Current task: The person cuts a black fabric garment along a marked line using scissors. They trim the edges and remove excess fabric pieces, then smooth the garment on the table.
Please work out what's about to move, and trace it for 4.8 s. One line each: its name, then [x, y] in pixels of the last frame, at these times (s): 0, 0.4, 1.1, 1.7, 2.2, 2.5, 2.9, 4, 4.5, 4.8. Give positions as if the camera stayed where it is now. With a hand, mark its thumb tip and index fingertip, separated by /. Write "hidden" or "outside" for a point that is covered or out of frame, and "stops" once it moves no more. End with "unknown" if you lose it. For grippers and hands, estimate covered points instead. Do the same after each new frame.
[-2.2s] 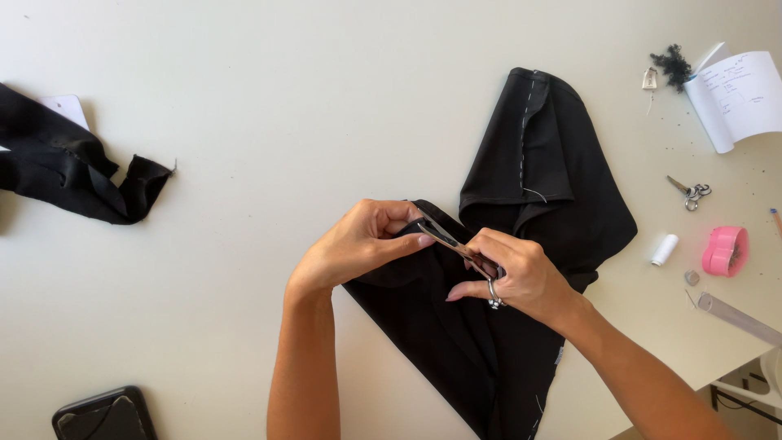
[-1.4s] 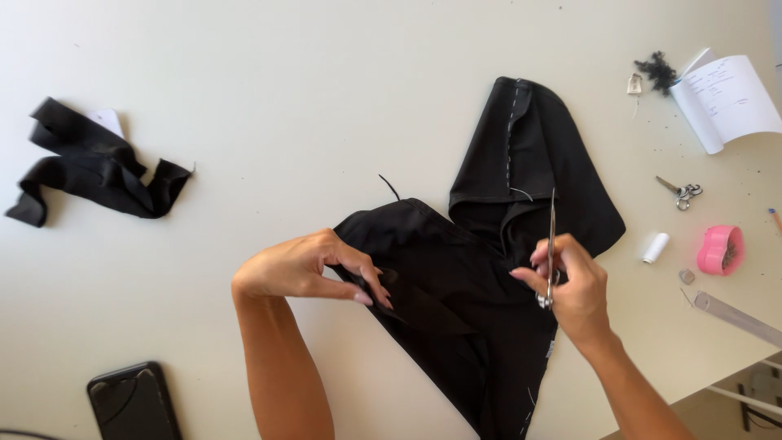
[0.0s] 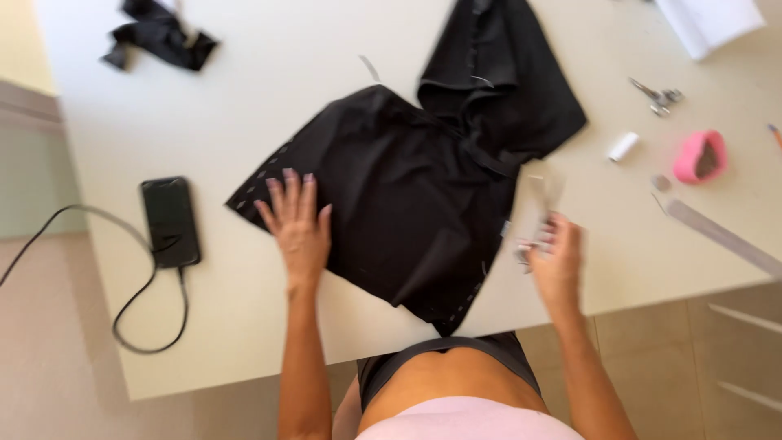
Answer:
black one-shoulder dress: [434, 165] [426, 171] [434, 166] [440, 177] [433, 124] [418, 151] [412, 154] [415, 140] [405, 136] [412, 123]
large silver scissors: [538, 226] [599, 240] [604, 232] [604, 232] [604, 232] [604, 232] [604, 232] [604, 232] [604, 232] [613, 222]
left hand: [328, 206]/[310, 177] [336, 254]/[319, 230] [348, 83]/[335, 46] [452, 45]/[434, 39] outside [335, 49]/[332, 55] [310, 64]/[311, 59] [300, 68]/[285, 95] [411, 190]/[410, 156] [423, 179]/[420, 144]
right hand: [531, 248]/[547, 218] [596, 269]/[610, 234] [514, 266]/[538, 228] [542, 117]/[564, 112] [576, 46]/[586, 35] [472, 131]/[488, 91] [427, 164]/[434, 125] [382, 277]/[364, 243] [486, 221]/[497, 187] [570, 228]/[584, 210]

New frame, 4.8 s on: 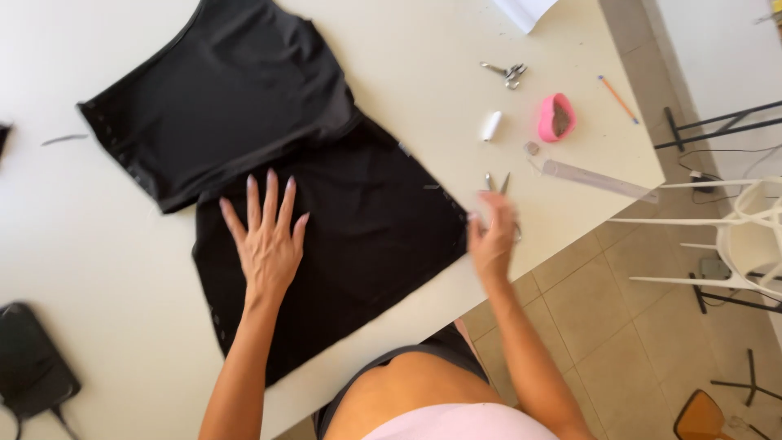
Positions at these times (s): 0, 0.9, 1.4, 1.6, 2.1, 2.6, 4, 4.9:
black one-shoulder dress: [281, 159] [275, 172] [302, 155] [296, 154] [316, 163] [327, 174] [357, 208] [288, 205]
large silver scissors: [499, 202] [419, 213] [398, 155] [407, 167] [407, 290] [406, 317] [446, 270] [519, 203]
left hand: [309, 215]/[293, 181] [314, 307]/[296, 284] [338, 293]/[315, 269] [271, 324]/[235, 309] [300, 360]/[297, 349] [297, 366]/[312, 362] [319, 369]/[289, 360] [318, 388]/[304, 375]
right hand: [466, 216]/[472, 197] [426, 221]/[401, 199] [419, 162]/[380, 133] [422, 173]/[381, 144] [410, 282]/[387, 266] [407, 336]/[390, 285] [420, 271]/[441, 254] [511, 221]/[525, 186]

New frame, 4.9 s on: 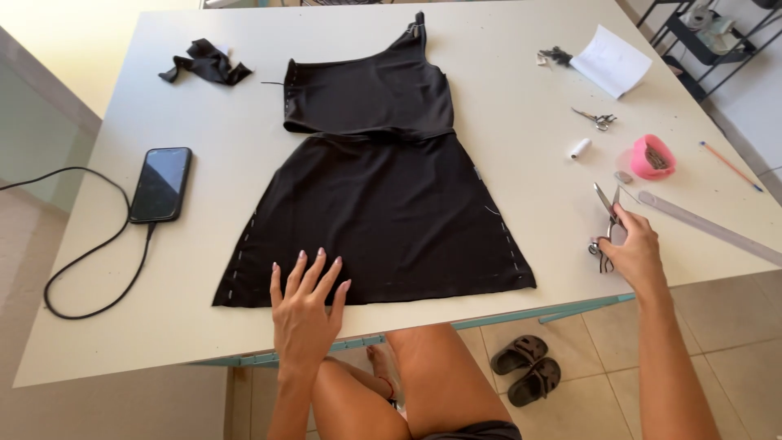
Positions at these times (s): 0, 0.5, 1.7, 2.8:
large silver scissors: [610, 222] [590, 207] [590, 22] hidden
left hand: [347, 283]/[340, 260] [353, 293]/[346, 258] [328, 72]/[316, 64] outside
right hand: [600, 240]/[617, 205] [585, 238]/[594, 204] [380, 67]/[387, 64] outside

